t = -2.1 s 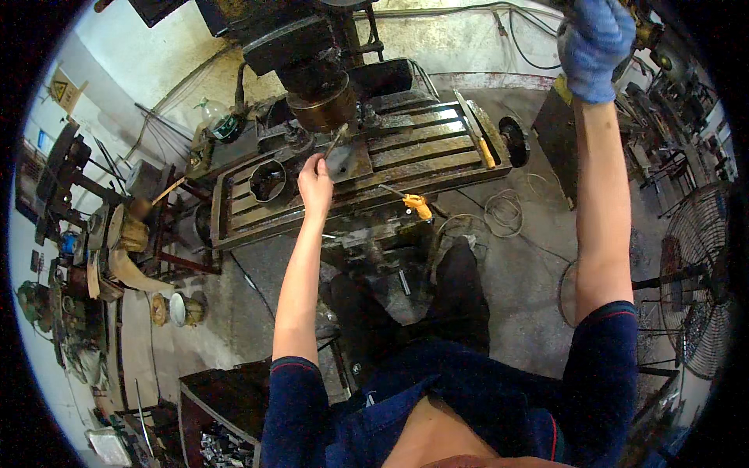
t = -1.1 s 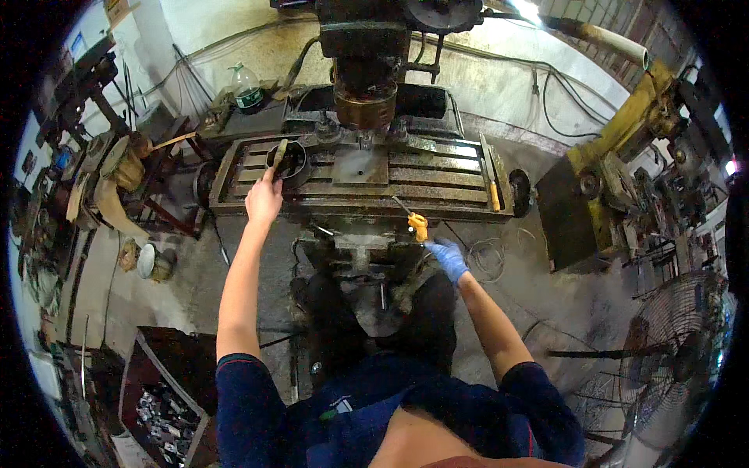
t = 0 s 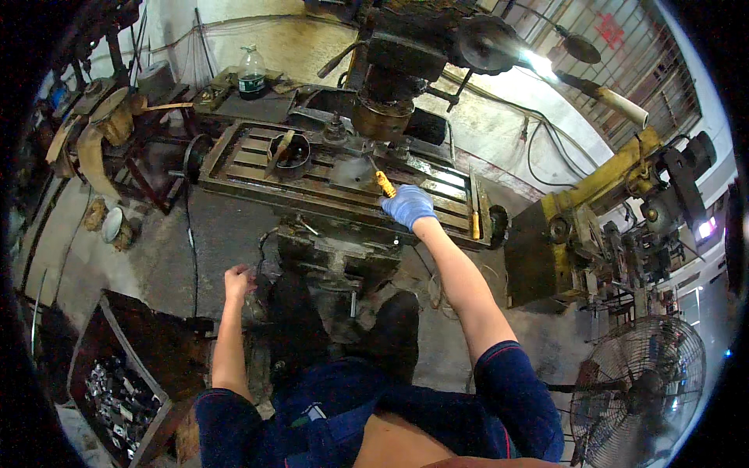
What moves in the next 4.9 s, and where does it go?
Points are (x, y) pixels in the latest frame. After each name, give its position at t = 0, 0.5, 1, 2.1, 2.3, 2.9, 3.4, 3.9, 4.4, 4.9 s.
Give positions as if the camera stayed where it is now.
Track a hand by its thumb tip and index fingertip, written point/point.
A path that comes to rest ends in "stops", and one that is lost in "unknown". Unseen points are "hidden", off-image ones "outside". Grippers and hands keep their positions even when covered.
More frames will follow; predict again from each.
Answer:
yellow air blow gun: (383, 181) (365, 284) (344, 291) (347, 296) (349, 294) (369, 285) (404, 214) (396, 233) stops
small metal block: hidden hidden hidden (95, 375) (92, 372) (288, 235) (294, 228) (316, 208) (354, 163) (360, 156)
left hand: (245, 273)/(248, 268) (301, 251)/(307, 246) (263, 275)/(266, 265) (97, 383)/(88, 380) (88, 377)/(86, 372) (276, 233)/(280, 228) (278, 228)/(293, 228) (315, 201)/(312, 203) (351, 169)/(350, 160) (360, 163)/(359, 155)
right hand: (385, 202)/(400, 202) (374, 304)/(389, 297) (356, 313)/(360, 312) (356, 320)/(365, 314) (358, 320)/(363, 313) (376, 307)/(385, 302) (398, 234)/(401, 224) (390, 238)/(401, 242) (428, 275)/(434, 273) (449, 285)/(449, 286)

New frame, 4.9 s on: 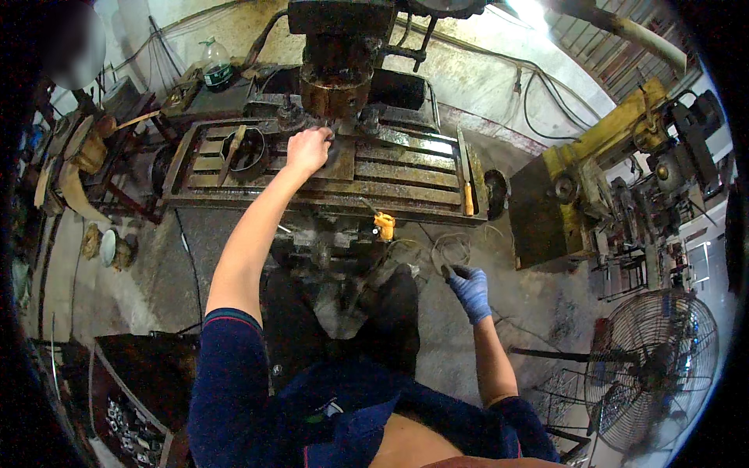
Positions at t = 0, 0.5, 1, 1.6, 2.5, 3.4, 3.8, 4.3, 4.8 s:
long machine feed lever with pipe handle: (611, 22) (611, 22) (577, 66) (550, 98) (529, 96) (537, 109) (554, 98) (600, 77) (611, 42)
left hand: (329, 145)/(328, 136) (328, 137)/(315, 129) (330, 135)/(315, 130) (324, 142)/(313, 136) (106, 271)/(103, 256) (113, 398)/(104, 395) (111, 397)/(105, 391) unknown
right hand: (447, 271)/(448, 270) (551, 163)/(552, 152) (653, 126)/(647, 111) (614, 171)/(586, 153) (579, 183)/(554, 167) (576, 149)/(569, 137) (596, 150)/(587, 123) (639, 134)/(653, 118) (390, 240)/(390, 237)

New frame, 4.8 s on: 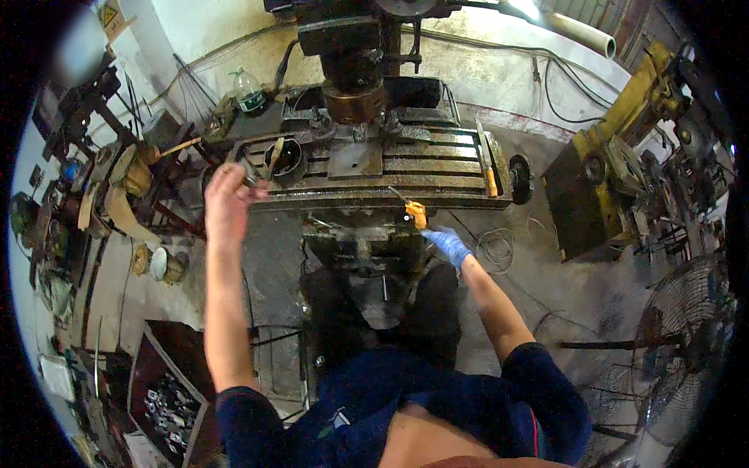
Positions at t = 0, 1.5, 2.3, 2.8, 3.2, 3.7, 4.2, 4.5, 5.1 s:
yellow air blow gun: (414, 211) (394, 178) (421, 198) (413, 211) stops
long machine feed lever with pipe handle: (548, 19) (548, 19) (548, 19) (548, 19) (548, 19) (521, 12) (503, 50) (506, 41) (495, 58)
small metal block: (249, 175) (296, 260) (349, 165) (352, 142) (357, 132) stops
left hand: (237, 170)/(242, 169) (287, 249)/(289, 252) (352, 172)/(347, 165) (353, 152)/(352, 143) (358, 141)/(345, 135) (357, 142)/(345, 135) (356, 141)/(345, 136) (354, 141)/(343, 136) (345, 142)/(341, 133)
right hand: (424, 230)/(424, 228) (397, 199)/(415, 200) (412, 212)/(417, 207) (469, 247)/(472, 247) (508, 207)/(510, 204) (637, 42)/(611, 21) (594, 95)/(577, 100) (596, 81)/(575, 75) (577, 104)/(561, 93)

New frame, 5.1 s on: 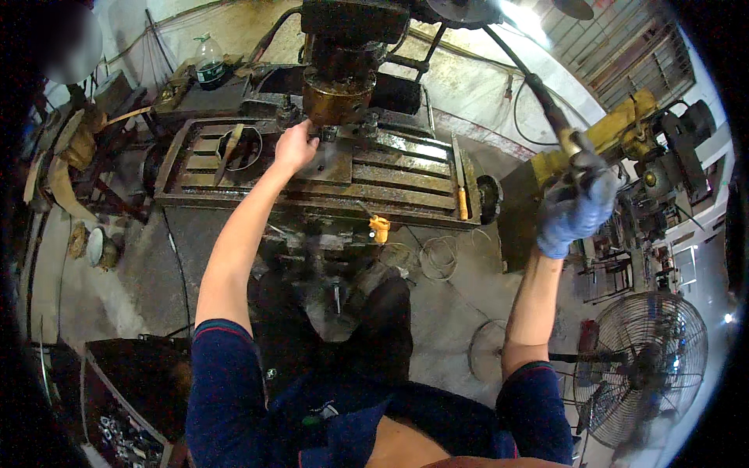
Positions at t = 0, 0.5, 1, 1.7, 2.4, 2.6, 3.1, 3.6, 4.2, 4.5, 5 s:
wooden-handled brush: (228, 152) (231, 149) (293, 139) (316, 144) (330, 152) (327, 152) (320, 142) (325, 141) (276, 135) (233, 133) (230, 144)
long machine feed lever with pipe handle: (551, 110) (550, 104) (554, 110) (540, 116) (526, 121) (534, 121) (557, 108) (589, 104) (601, 82) (608, 69) (616, 52)
left hand: (315, 139)/(311, 127) (227, 172)/(221, 149) (274, 148)/(275, 144) (305, 147)/(305, 142) (309, 160)/(311, 154) (307, 162)/(308, 155) (301, 158)/(300, 146) (308, 156)/(307, 147) (258, 151)/(257, 141) (224, 146)/(222, 136) (224, 156)/(214, 144)
right hand: (605, 177)/(588, 156) (602, 177)/(584, 156) (605, 174)/(581, 155) (584, 181)/(561, 168) (552, 193)/(537, 175) (568, 189)/(549, 168) (593, 177)/(589, 155) (623, 147)/(628, 140) (565, 198)/(579, 175) (394, 243)/(399, 240) (353, 239)/(366, 237)

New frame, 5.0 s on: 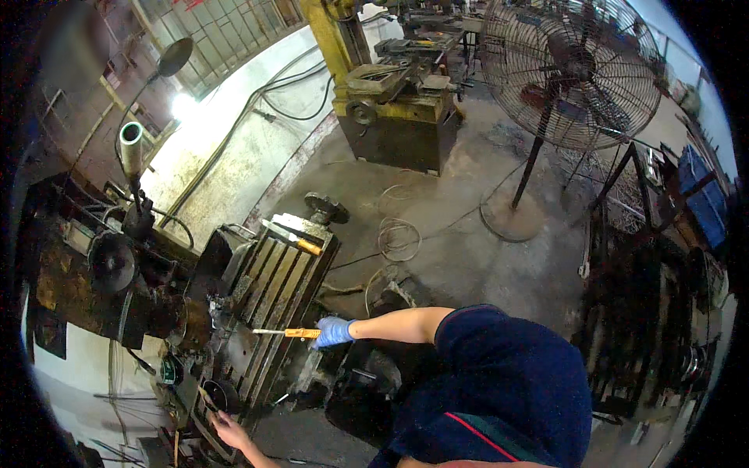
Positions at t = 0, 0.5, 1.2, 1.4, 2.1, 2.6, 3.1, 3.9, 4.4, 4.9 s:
wooden-handled brush: (211, 405) (218, 435) stops
yellow air blow gun: (298, 333) (304, 367) (291, 386) (263, 360) (271, 365) (329, 433) (329, 433) (314, 440) (299, 389) (309, 356)
small metal block: hidden hidden hidden hidden hidden hidden outside outside (258, 429) (228, 375)
left hand: (219, 411)/(210, 413) (279, 442)/(272, 433) (293, 439)/(291, 433) (300, 445)/(297, 440) (291, 427)/(289, 420) outside outside outside (261, 420)/(263, 414) (241, 381)/(233, 371)
right hand: (315, 347)/(322, 333) (329, 369)/(330, 355) (321, 382)/(330, 361) (290, 352)/(296, 334) (300, 361)/(307, 338) (356, 413)/(349, 408) (353, 416)/(345, 408) (340, 432)/(330, 421) (323, 387)/(324, 376) (314, 355)/(313, 345)

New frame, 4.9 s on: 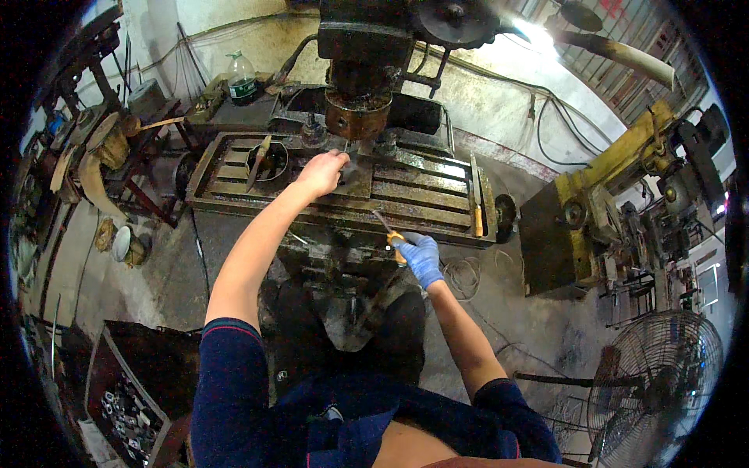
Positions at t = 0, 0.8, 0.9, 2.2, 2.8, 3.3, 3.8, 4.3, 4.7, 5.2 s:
long machine feed lever with pipe handle: (603, 47) (603, 47) (603, 47) (543, 122) (530, 122) (544, 121) (552, 111) (571, 109) (575, 99) (590, 87)
small metal block: (348, 160) (355, 146) stops
left hand: (336, 173)/(344, 163) (348, 155)/(337, 147) (346, 155)/(334, 147) (314, 177)/(311, 165) (109, 284)/(105, 266) (92, 359)/(86, 348) (127, 398)/(115, 390) (133, 403)/(125, 391) (132, 393)/(124, 386) (132, 401)/(124, 393)
right hand: (394, 244)/(400, 239) (503, 222)/(508, 214) (538, 185)/(543, 174) (600, 196)/(572, 181) (577, 199)/(550, 192) (563, 185)/(562, 174) (576, 163)/(580, 160) (618, 151)/(610, 128) (630, 169)/(634, 147) (441, 260)/(438, 254)

